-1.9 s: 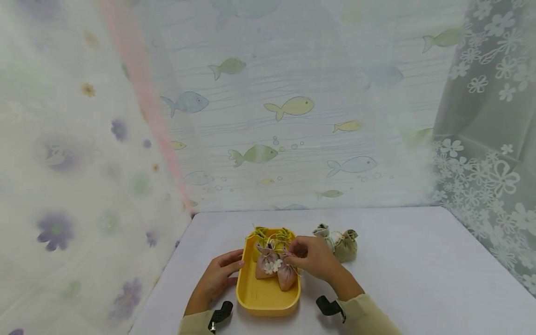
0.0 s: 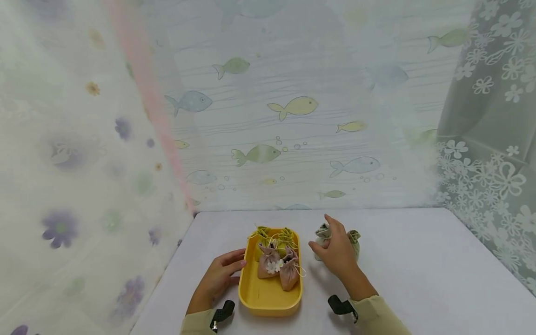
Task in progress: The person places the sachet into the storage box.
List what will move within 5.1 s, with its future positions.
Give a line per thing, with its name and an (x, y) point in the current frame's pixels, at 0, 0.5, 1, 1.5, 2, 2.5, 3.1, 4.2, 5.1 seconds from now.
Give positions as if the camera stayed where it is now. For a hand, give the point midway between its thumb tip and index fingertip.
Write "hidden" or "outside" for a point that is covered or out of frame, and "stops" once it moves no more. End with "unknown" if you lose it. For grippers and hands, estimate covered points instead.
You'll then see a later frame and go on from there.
pale blue drawstring sachet: (322, 240) (324, 242) (323, 246) (322, 247) (319, 243) (317, 243) (312, 246) (283, 268) (265, 285)
right hand: (315, 229) (319, 231) (318, 234) (319, 229) (316, 226) (314, 225) (308, 227) (277, 248) (258, 268)

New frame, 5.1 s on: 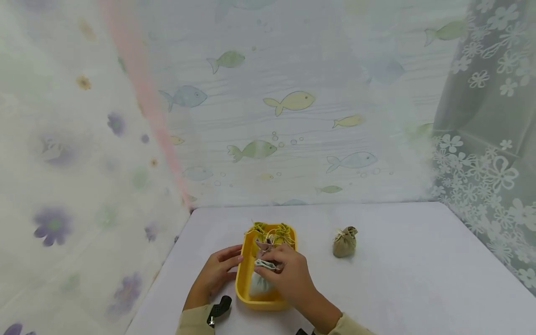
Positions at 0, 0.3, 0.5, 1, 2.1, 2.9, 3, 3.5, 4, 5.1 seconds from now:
olive-beige drawstring sachet: (344, 244) (344, 244) (344, 244) (344, 244) (344, 244) (344, 244) (344, 244) (344, 244) (341, 246) (323, 247)
right hand: (254, 264) (250, 269) (249, 271) (248, 274) (293, 232) (326, 224) (330, 225) (339, 232) (334, 229) (315, 231)

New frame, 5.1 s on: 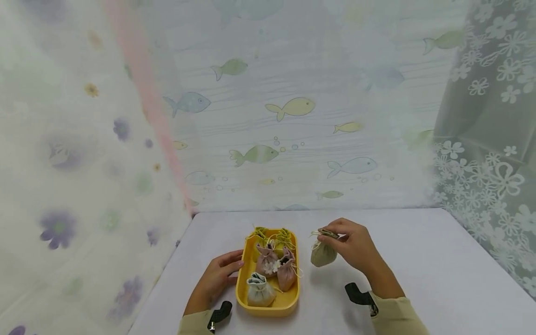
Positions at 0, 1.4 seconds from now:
olive-beige drawstring sachet: (323, 251) (284, 286)
right hand: (316, 235) (274, 270)

